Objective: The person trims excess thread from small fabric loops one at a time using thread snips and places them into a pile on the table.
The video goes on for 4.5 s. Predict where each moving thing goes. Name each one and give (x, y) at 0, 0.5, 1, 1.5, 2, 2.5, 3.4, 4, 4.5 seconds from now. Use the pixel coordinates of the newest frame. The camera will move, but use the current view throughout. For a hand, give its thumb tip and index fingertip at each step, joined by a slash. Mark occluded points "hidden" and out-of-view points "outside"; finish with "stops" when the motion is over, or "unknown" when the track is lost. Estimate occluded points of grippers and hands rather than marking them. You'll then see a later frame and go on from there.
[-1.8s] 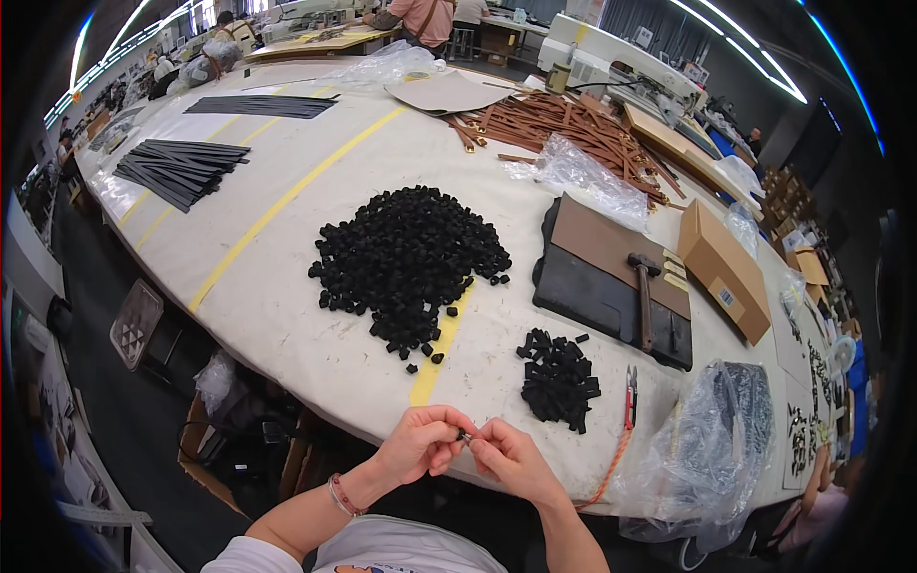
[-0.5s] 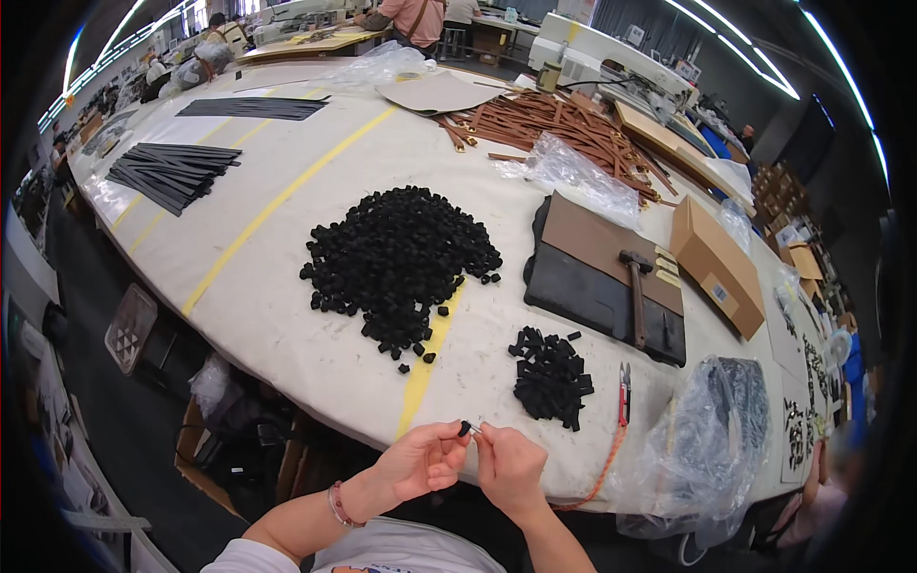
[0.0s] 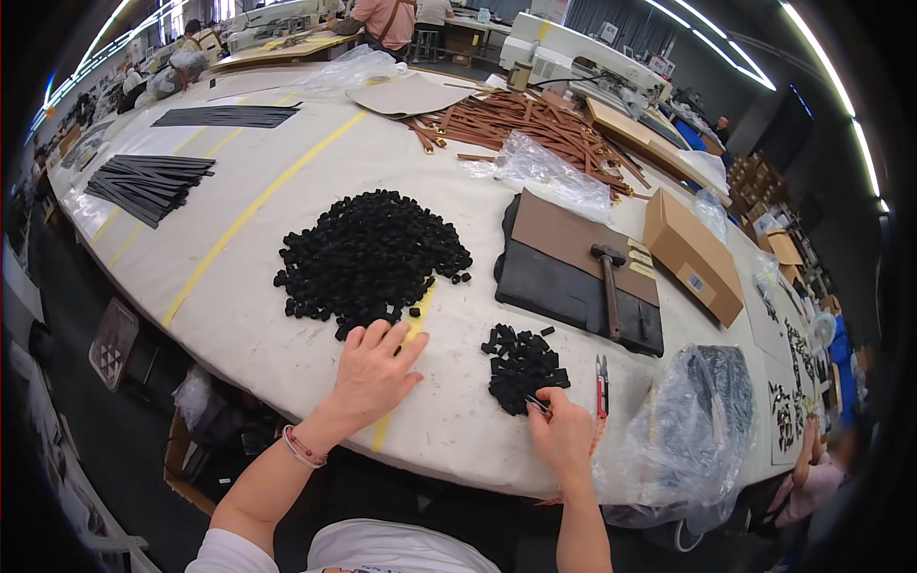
small metal snips: (539, 404) (526, 405) (497, 438) (481, 441) (456, 466) (458, 455) (461, 434) (442, 439) (442, 445)
small black fabric loop: (471, 419) (500, 412) stops
small black fabric loop: hidden hidden (463, 424) (454, 428) (450, 434) (446, 439) (435, 436) stops
left hand: (416, 374)/(418, 346) (411, 377)/(417, 344) (456, 423)/(462, 421) (449, 432)/(448, 432) (445, 433)/(446, 438) (439, 444)/(442, 442) (434, 433)/(431, 431) (423, 433)/(426, 428) (424, 438)/(432, 433)
right hand: (535, 408)/(543, 398) (532, 404)/(536, 402) (475, 429)/(475, 427) (462, 441)/(464, 432) (456, 443)/(460, 440) (453, 437)/(459, 432) (441, 431)/(447, 428) (445, 450)/(445, 451) (446, 453)/(443, 454)

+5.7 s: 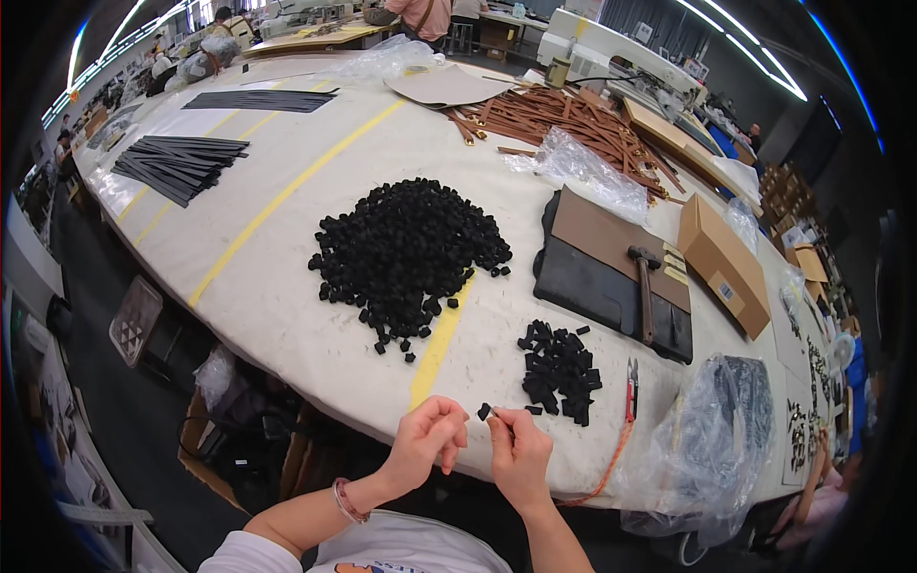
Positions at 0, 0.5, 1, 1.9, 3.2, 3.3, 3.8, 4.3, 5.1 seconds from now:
small metal snips: (493, 415) (475, 427) (533, 414) hidden hidden hidden hidden hidden (471, 418)
small black fabric loop: (484, 411) (468, 420) hidden hidden hidden hidden hidden hidden hidden
small black fabric loop: hidden hidden hidden (471, 410) hidden hidden (492, 422) (481, 418) (463, 410)
left hand: (458, 424)/(462, 426) (454, 411)/(459, 426) (436, 379)/(425, 381) (458, 410)/(463, 414) (479, 408)/(479, 423) (476, 411)/(478, 426) (484, 420)/(489, 426) (481, 443)/(477, 439) (459, 405)/(464, 404)
right hand: (489, 423)/(496, 418) (475, 435)/(482, 426) (535, 418)/(539, 411) (476, 417)/(480, 414) (487, 417)/(489, 415) (488, 420)/(490, 418) (494, 425)/(500, 419) (491, 435)/(496, 427) (488, 420)/(481, 422)

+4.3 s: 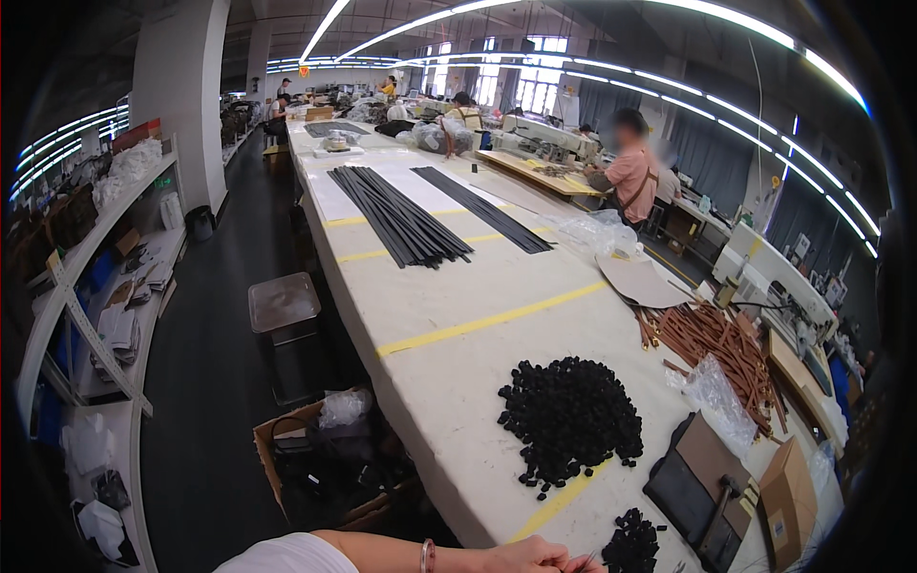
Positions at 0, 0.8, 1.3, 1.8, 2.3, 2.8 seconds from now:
small metal snips: hidden (556, 555) (553, 564) (545, 570) (559, 555) (565, 556)
small black fabric loop: (564, 557) (557, 546) (552, 555) (545, 564) (553, 558) (561, 552)
left hand: (556, 572)/(554, 570) (557, 542)/(561, 542) (548, 553)/(558, 555) (541, 560)/(551, 562) (551, 552)/(564, 547) (554, 542)/(556, 562)
right hand: (563, 571)/(569, 568) (567, 561)/(561, 560) (556, 567)/(550, 571) outside (560, 557)/(560, 561) (563, 561)/(572, 558)

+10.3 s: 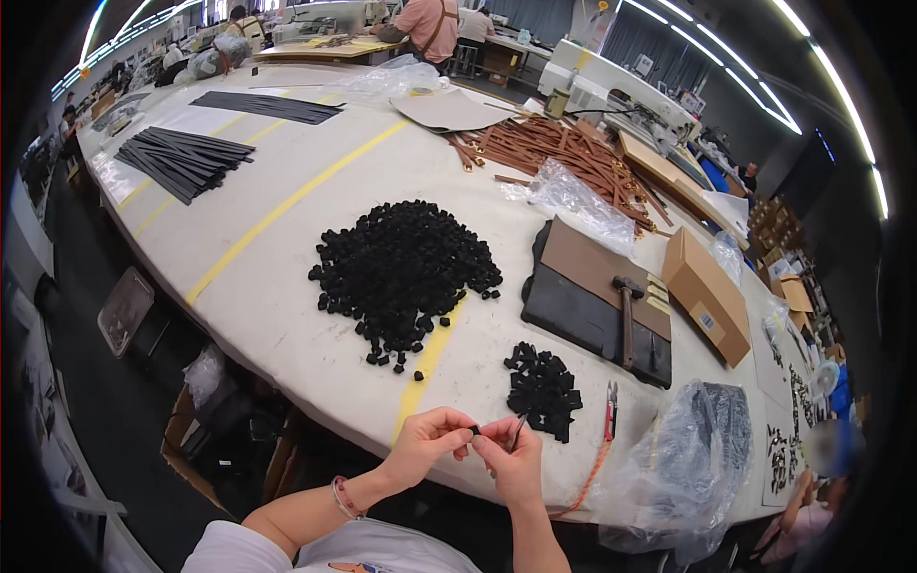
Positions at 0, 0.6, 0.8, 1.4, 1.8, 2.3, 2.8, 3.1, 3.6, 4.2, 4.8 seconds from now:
small metal snips: (517, 431) (490, 442) (493, 448) (489, 462) (492, 445) (471, 443) (465, 446) (465, 451) (463, 450) (461, 459) (469, 435)
small black fabric loop: (474, 430) (461, 447) (468, 437) (465, 452) (463, 463) (455, 438) (451, 439) (452, 441) (452, 442) (452, 452) (462, 424)
left hand: (462, 433)/(470, 426) (457, 444)/(460, 441) (459, 441)/(462, 440) (460, 445)/(458, 451) (459, 460)/(457, 460) (451, 437)/(448, 434) (445, 440)/(453, 435) (445, 440)/(453, 435) (446, 441)/(459, 439) (446, 448)/(455, 448) (455, 455)/(470, 448)
right hand: (474, 437)/(479, 435) (467, 451)/(466, 447) (474, 443)/(475, 442) (469, 455)/(474, 449) (470, 463)/(474, 459) (468, 448)/(468, 451) (472, 455)/(461, 458) (467, 461)/(456, 458) (468, 458)/(459, 451) (470, 466)/(459, 463) (472, 438)/(473, 428)

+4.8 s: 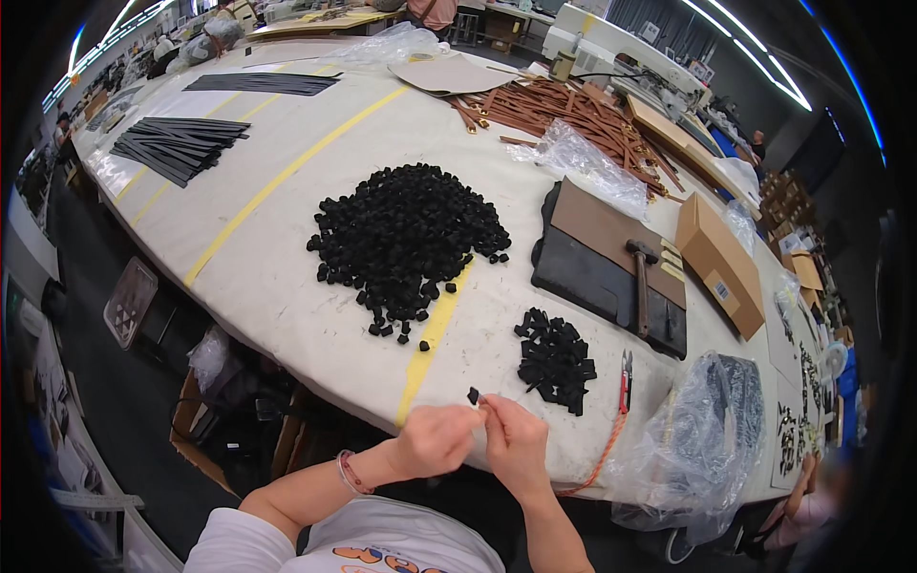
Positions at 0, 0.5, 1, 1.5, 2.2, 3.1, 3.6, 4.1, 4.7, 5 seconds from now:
small metal snips: (480, 407) (482, 416) (589, 401) (585, 406) (510, 402) (489, 429) (520, 414) (500, 420) (480, 420) (475, 429)
small black fabric loop: hidden hidden hidden hidden (492, 414) (488, 425) (485, 431) (478, 442) (470, 417) (466, 423)
left hand: (466, 429)/(481, 421) (462, 399)/(467, 413) (432, 358)/(416, 348) (450, 381)/(443, 375) (487, 406)/(491, 407) (482, 411)/(482, 417) (479, 432)/(481, 431) (474, 445)/(473, 442) (463, 414)/(473, 408) (459, 419)/(472, 417)
right hand: (484, 410)/(485, 400) (487, 421)/(492, 411) (585, 411)/(591, 408) (578, 417)/(584, 415) (501, 416)/(498, 413) (493, 420)/(497, 415) (494, 430)/(494, 424) (479, 444)/(486, 437) (487, 427)/(479, 431) (480, 435)/(473, 436)

